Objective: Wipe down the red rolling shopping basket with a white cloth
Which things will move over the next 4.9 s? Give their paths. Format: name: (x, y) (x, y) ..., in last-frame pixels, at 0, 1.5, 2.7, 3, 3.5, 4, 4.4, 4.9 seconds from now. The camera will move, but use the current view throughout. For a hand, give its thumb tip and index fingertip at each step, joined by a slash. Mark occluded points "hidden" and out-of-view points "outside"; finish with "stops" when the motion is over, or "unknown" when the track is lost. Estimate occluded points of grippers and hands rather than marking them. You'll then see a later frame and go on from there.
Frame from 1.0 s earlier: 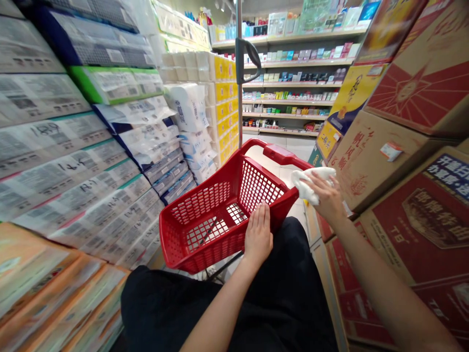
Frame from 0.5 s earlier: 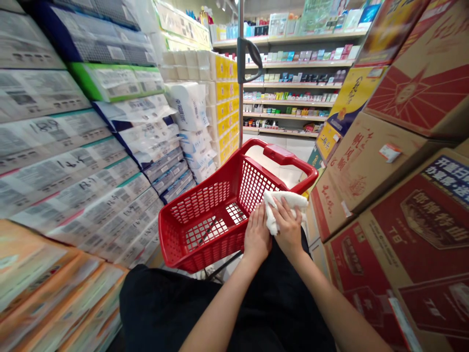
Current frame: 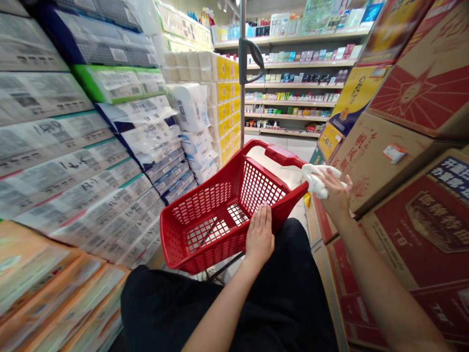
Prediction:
white cloth: (319, 179) (291, 202) (315, 181) (285, 205) (305, 189) (283, 205) (305, 189) (289, 201)
right hand: (318, 187)/(310, 175) (290, 212)/(279, 203) (312, 191)/(304, 181) (280, 213)/(273, 200) (306, 199)/(295, 191) (275, 216)/(268, 203) (307, 198)/(295, 190) (281, 210)/(274, 198)

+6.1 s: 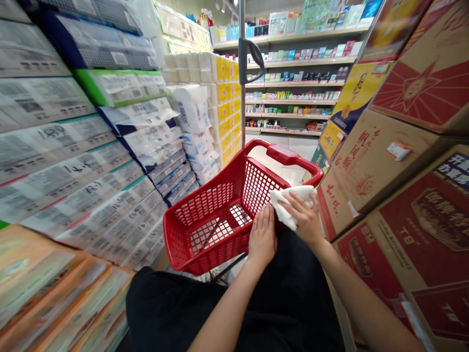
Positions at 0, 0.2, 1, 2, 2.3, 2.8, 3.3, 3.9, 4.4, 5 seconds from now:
white cloth: (290, 202) (318, 181) (310, 189) (320, 178) (309, 189) (305, 191) (291, 203) (317, 176) (286, 206) (304, 192)
right hand: (289, 211)/(279, 201) (315, 190)/(307, 179) (309, 198)/(298, 187) (316, 188)/(307, 177) (299, 199)/(291, 188) (303, 202)/(294, 191) (286, 212)/(277, 199) (316, 181)/(309, 173) (281, 216)/(272, 206) (297, 201)/(289, 191)

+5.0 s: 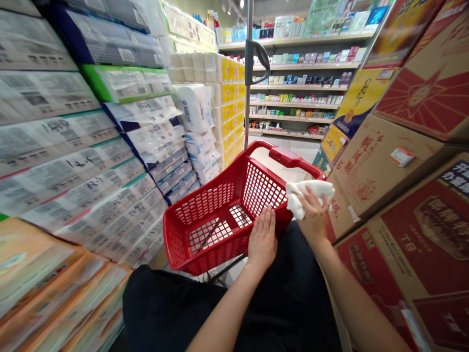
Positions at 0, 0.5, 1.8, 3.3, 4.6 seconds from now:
white cloth: (306, 195) (314, 189) (293, 205) (319, 184) (287, 209)
right hand: (298, 204)/(290, 193) (312, 198)/(302, 187) (286, 214)/(279, 201) (313, 193)/(306, 180) (285, 218)/(275, 208)

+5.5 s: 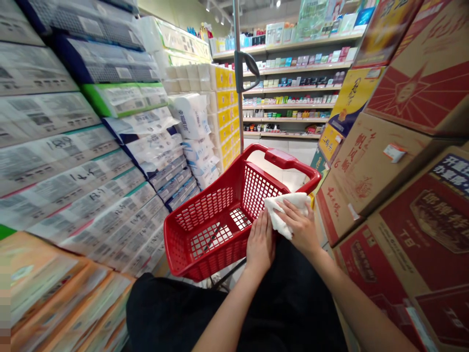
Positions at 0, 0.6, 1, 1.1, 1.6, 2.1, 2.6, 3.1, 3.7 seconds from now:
red rolling shopping basket: (234, 217) (235, 216) (235, 216) (235, 216) (236, 216) (236, 216) (236, 208) (241, 190) (248, 185)
white cloth: (284, 210) (294, 202) (311, 191) (318, 182) (282, 211) (313, 179) (304, 171) (304, 166) (285, 185)
left hand: (272, 238)/(271, 214) (272, 239)/(271, 214) (271, 238)/(270, 213) (272, 238)/(271, 213) (273, 238)/(271, 214) (271, 239)/(270, 213) (267, 228)/(267, 204) (262, 209)/(263, 187) (244, 194)/(243, 181)
right hand: (286, 220)/(274, 209) (286, 211)/(278, 200) (308, 201)/(299, 190) (317, 190)/(309, 181) (277, 222)/(267, 212) (313, 185)/(304, 180) (304, 176)/(295, 170) (302, 169)/(297, 166) (283, 192)/(275, 182)

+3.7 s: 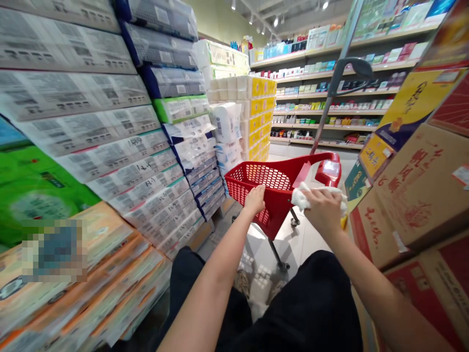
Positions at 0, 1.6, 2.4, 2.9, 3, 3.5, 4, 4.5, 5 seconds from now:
red rolling shopping basket: (271, 192) (259, 197) (255, 197) (252, 192) (251, 192) (247, 194) (246, 194) (251, 191) (256, 190)
white cloth: (311, 198) (250, 218) (245, 216) (261, 209) (250, 215) (278, 202) (267, 206) (282, 196) (287, 194)
left hand: (266, 200)/(267, 187) (245, 226)/(242, 205) (235, 217)/(227, 191) (237, 225)/(242, 206) (238, 227)/(241, 206) (240, 228)/(247, 210) (232, 228)/(240, 211) (253, 220)/(260, 204) (260, 216)/(265, 200)
right hand: (308, 204)/(301, 193) (322, 221)/(281, 213) (250, 227)/(236, 213) (260, 223)/(254, 208) (248, 227)/(242, 207) (280, 211)/(272, 198) (267, 217)/(258, 204) (283, 207)/(276, 194) (286, 204)/(280, 191)

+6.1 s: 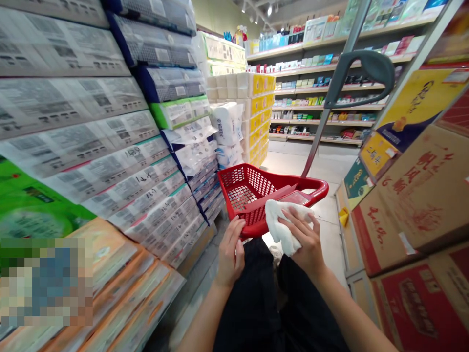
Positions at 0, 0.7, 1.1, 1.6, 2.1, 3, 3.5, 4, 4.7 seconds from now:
red rolling shopping basket: (259, 194) (262, 202) (262, 207) stops
white cloth: (284, 222) (284, 219) (257, 240) (285, 221) (279, 228) (286, 225) (264, 240) (262, 236) (281, 228)
left hand: (239, 241)/(247, 223) (237, 245)/(244, 223) (237, 247)/(243, 223) (235, 253)/(242, 227) (238, 256)/(240, 229) unknown
right hand: (286, 234)/(277, 221) (284, 229)/(276, 217) (255, 252)/(245, 236) (282, 234)/(274, 219) (281, 238)/(271, 225) (288, 237)/(279, 221) (267, 252)/(256, 239) (260, 249)/(252, 234) (278, 240)/(271, 224)

